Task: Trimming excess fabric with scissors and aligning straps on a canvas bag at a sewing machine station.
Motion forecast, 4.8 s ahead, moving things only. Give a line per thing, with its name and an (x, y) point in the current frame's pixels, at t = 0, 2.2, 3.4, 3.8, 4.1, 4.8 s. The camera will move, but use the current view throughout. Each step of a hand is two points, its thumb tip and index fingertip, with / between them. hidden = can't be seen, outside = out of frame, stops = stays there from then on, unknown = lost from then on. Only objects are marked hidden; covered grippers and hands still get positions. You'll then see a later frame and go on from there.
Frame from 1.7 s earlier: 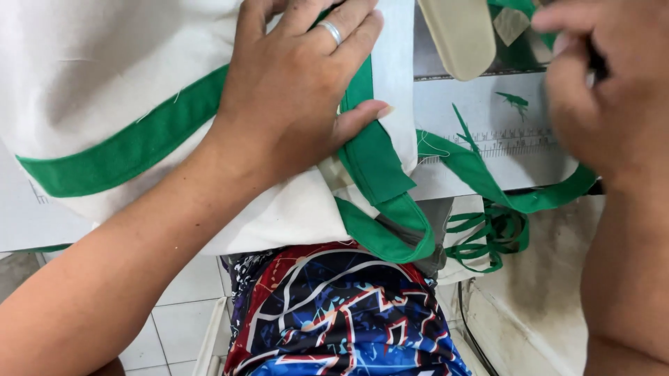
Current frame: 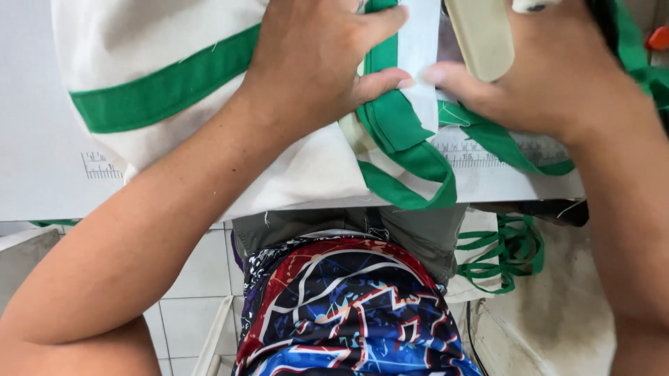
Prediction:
white canvas bag with green straps: (240, 73) (230, 40) (246, 41) (241, 57) (236, 62) (242, 71)
black tailor scissors: (604, 23) (604, 23) (604, 23) (604, 23) (604, 23) (642, 123)
right hand: (433, 74)/(468, 21) (326, 89)/(343, 114) (364, 244)/(386, 259) (379, 250)/(377, 209) (635, 136)/(637, 125) (595, 99)/(631, 91)

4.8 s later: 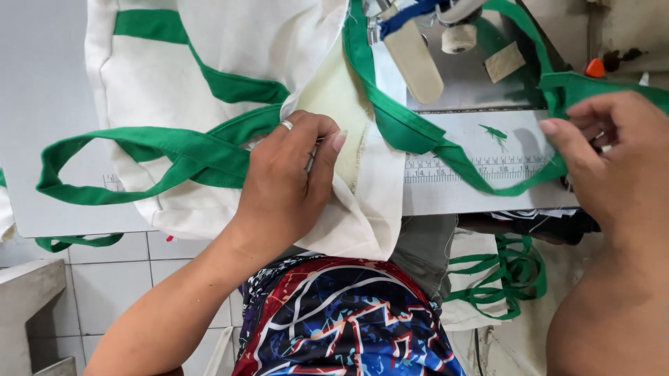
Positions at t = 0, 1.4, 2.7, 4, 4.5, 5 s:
white canvas bag with green straps: (246, 104) (261, 109) (248, 103) (253, 104) (254, 107) (252, 109)
black tailor scissors: (594, 138) (630, 177) (593, 103) stops
left hand: (336, 135)/(333, 145) outside/(197, 341) (360, 172)/(332, 175) (374, 181)/(362, 182) (367, 188)/(365, 185) (368, 200)/(363, 215)
right hand: (554, 119)/(583, 111) (586, 212)/(613, 195) (396, 216)/(387, 205) (395, 175)/(401, 162) (385, 171)/(396, 151) (376, 168)/(392, 156)

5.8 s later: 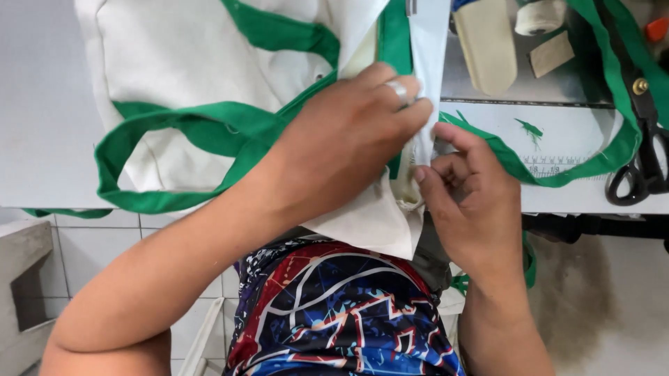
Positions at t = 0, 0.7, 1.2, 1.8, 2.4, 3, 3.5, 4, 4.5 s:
left hand: (385, 123)/(402, 131) (383, 153)/(373, 136) (384, 169)/(374, 162) (386, 151)/(390, 156) (393, 172)/(406, 136) (388, 178)/(402, 139) (384, 178)/(406, 133) (385, 179)/(403, 131) (384, 170)/(404, 124)
right hand: (422, 167)/(436, 128) (409, 183)/(405, 142) (414, 185)/(407, 143) (413, 186)/(404, 146) (402, 196)/(397, 167) (430, 160)/(424, 150) (416, 121)/(416, 82) (408, 145)/(412, 85) (407, 139)/(414, 80)

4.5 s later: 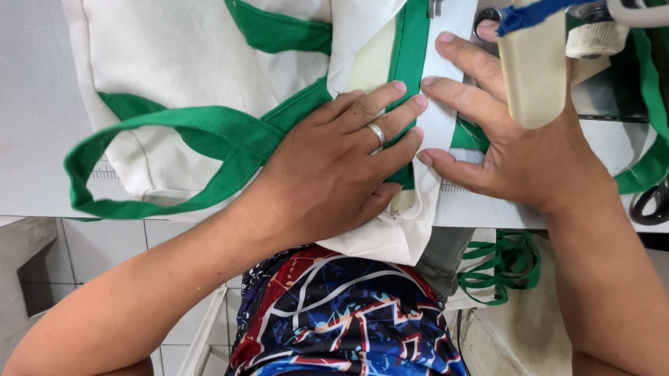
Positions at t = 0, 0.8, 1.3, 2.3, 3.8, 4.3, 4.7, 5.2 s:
white canvas bag with green straps: (267, 84) (263, 71) (259, 64) (254, 60) (260, 53) (251, 52) (265, 41) (263, 47)
left hand: (395, 184)/(420, 137) (400, 161)/(424, 110) (402, 151)/(421, 97) (408, 136)/(423, 62) (392, 113)/(387, 109) (406, 106)/(383, 101) (426, 84)/(420, 91) (421, 57)/(410, 74)
right hand: (421, 151)/(432, 88) (430, 124)/(439, 50) (438, 118)/(449, 30) (486, 82)/(554, 91) (428, 128)/(440, 110) (441, 127)/(444, 107) (456, 126)/(448, 87) (427, 74)/(440, 75)

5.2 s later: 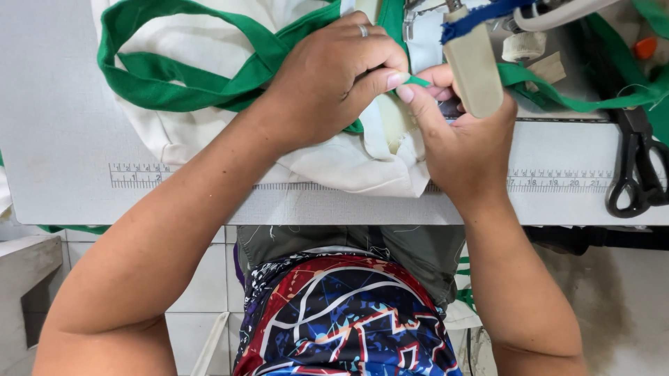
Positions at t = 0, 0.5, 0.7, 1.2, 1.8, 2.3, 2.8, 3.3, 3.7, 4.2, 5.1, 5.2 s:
white canvas bag with green straps: (267, 68) (267, 72) (264, 78) (268, 78) (267, 83) (269, 82) (262, 84) (261, 85) (262, 82) (267, 76) (273, 79) (274, 82)
left hand: (398, 71)/(391, 86) (403, 86)/(398, 84) (399, 80)/(393, 82) (398, 79)/(397, 84) (397, 85)/(390, 84) (379, 83)/(384, 97) (382, 113)/(365, 122) (382, 140)/(384, 111) (384, 136)/(385, 112) (388, 133)/(393, 111) (391, 138)/(395, 107) (391, 137)/(392, 109)
right hand: (405, 86)/(416, 86) (412, 81)/(423, 84) (438, 62)/(433, 72) (411, 86)/(417, 70) (410, 78)/(419, 76) (405, 93)/(409, 96) (412, 131)/(430, 115) (416, 124)/(414, 118) (411, 124)/(408, 125) (414, 169)/(409, 143) (418, 179)/(409, 179) (420, 180)/(409, 180)

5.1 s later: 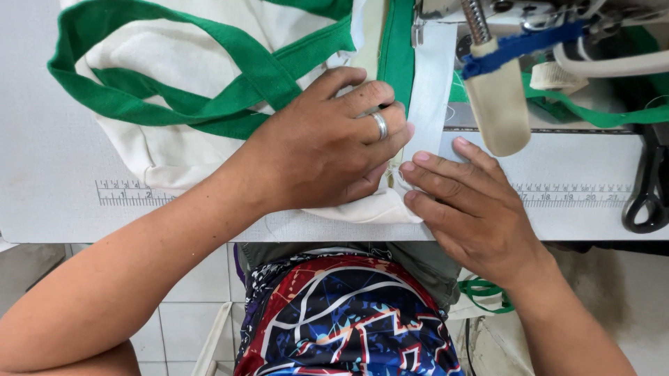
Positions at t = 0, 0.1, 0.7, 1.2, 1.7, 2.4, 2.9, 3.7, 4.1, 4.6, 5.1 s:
white canvas bag with green straps: (261, 94) (263, 97) (259, 99) (255, 98) (256, 95) (253, 88) (253, 91) (251, 91) (249, 91) (245, 88) (234, 83)
left hand: (391, 158)/(396, 127) (391, 157)/(393, 129) (392, 162)/(401, 133) (382, 172)/(399, 142) (385, 165)/(393, 145) (382, 154)/(394, 134) (382, 147)/(397, 119) (386, 138)/(408, 87) (390, 135)/(405, 77) (392, 132)/(408, 63) (389, 120)/(407, 68)
right hand: (419, 203)/(409, 203) (421, 203)/(410, 203) (418, 207)/(409, 204) (432, 205)/(422, 176) (417, 129)/(421, 83) (419, 118)/(422, 66) (423, 112)/(425, 56) (426, 104)/(425, 45) (426, 101)/(428, 42) (431, 92)/(433, 42) (438, 84)/(433, 45)

